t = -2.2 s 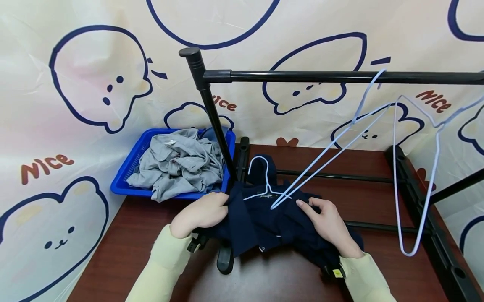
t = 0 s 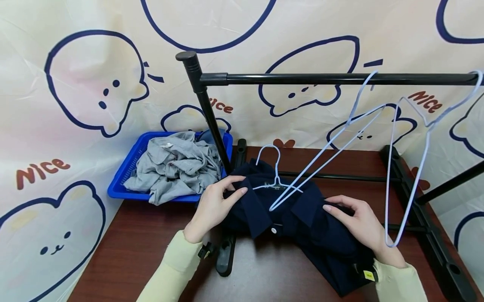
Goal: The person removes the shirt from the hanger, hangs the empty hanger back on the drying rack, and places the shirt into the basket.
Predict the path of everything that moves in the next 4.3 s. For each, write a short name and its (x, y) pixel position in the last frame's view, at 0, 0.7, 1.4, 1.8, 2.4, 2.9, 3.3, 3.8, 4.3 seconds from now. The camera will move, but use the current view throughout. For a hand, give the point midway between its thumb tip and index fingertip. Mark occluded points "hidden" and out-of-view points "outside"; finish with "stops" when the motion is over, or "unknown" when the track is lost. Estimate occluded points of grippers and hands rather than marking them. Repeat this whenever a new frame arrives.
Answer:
light blue wire hanger: (277, 190) (278, 188) (273, 186) (267, 187) (268, 191) (262, 188) stops
left hand: (241, 185) (244, 189) (251, 186) (254, 184) (256, 187) (249, 182) stops
right hand: (321, 202) (325, 201) (320, 198) (315, 198) (319, 199) (339, 191) (334, 196) (334, 196) (338, 194)

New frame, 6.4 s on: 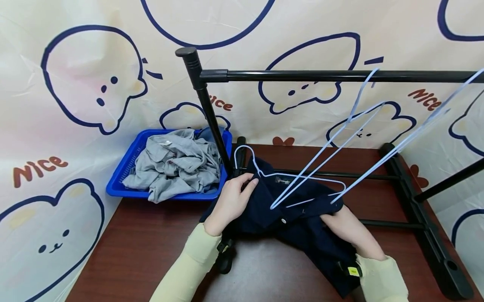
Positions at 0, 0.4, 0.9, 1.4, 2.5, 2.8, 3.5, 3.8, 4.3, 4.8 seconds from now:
navy blue shirt: (287, 216) (287, 218) (286, 222) (288, 221) (293, 224) stops
light blue wire hanger: (265, 186) (266, 189) (271, 194) (279, 194) (318, 198) (323, 200) (337, 198) (346, 200) (370, 195) (380, 202)
left hand: (252, 179) (252, 181) (259, 185) (260, 188) (266, 195) (271, 201) (269, 202) (268, 203) (259, 213) (270, 211)
right hand: (312, 212) (328, 194) (298, 190) (306, 187) (319, 180) (317, 181) (332, 180) (342, 180) (372, 177) (385, 187)

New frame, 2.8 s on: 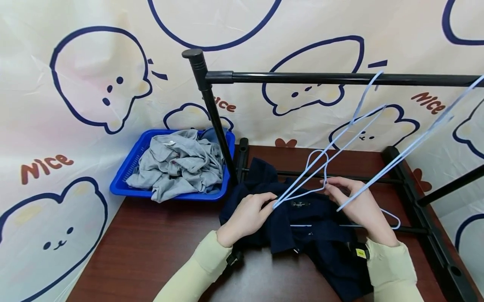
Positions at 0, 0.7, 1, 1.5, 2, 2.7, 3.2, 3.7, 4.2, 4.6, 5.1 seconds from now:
light blue wire hanger: (325, 201) (339, 200) (348, 202) (373, 198) (383, 204) (397, 208) (431, 176) (452, 159) (459, 159) (459, 158) (458, 144)
left hand: (273, 202) (272, 203) (271, 204) (261, 214) (273, 212) (291, 211) (287, 201) (256, 114) (224, 61) (237, 70) (248, 76)
right hand: (320, 183) (335, 182) (345, 182) (375, 179) (388, 189) (400, 190) (438, 163) (470, 138) (476, 137) (476, 136) (477, 125)

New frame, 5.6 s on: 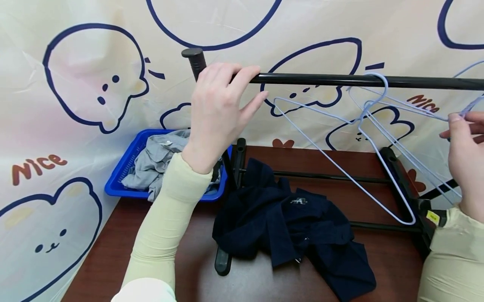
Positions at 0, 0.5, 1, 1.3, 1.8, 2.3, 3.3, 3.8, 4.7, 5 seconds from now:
light blue wire hanger: (443, 143) (432, 141) (436, 146) stops
light blue wire hanger: (352, 147) (352, 147) (352, 147) (352, 147) (367, 149) (389, 148) (401, 147) (376, 145) (369, 149) (369, 149)
left hand: (258, 80) (258, 78) (259, 77) (259, 77) (259, 77) (258, 77) (259, 77) (259, 77) (273, 142) (275, 192)

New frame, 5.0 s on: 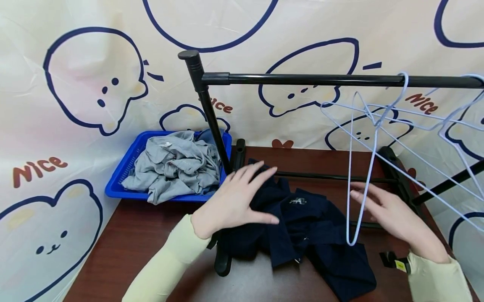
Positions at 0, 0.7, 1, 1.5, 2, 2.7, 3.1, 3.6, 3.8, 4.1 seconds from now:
navy blue shirt: (293, 229) (293, 226) (293, 224) (292, 214) (282, 210) (278, 205) (277, 198) (273, 186) (260, 186) (238, 181)
left hand: (272, 192) (265, 215) (264, 207) (262, 199) (265, 199) (264, 201) (265, 189) (257, 184) (245, 182) (224, 181)
right hand: (348, 188) (318, 212) (316, 211) (318, 188) (287, 203) (287, 201) (286, 191) (283, 192) (270, 194) (252, 184)

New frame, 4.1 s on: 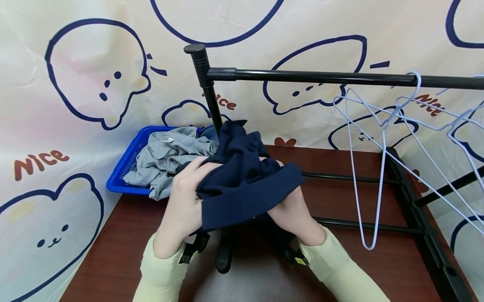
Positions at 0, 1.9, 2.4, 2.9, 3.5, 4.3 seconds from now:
navy blue shirt: (244, 180) (125, 119) (158, 145) (169, 150) (170, 152) hidden
right hand: (256, 183) (164, 124) (173, 135) (179, 164) (187, 155) unknown

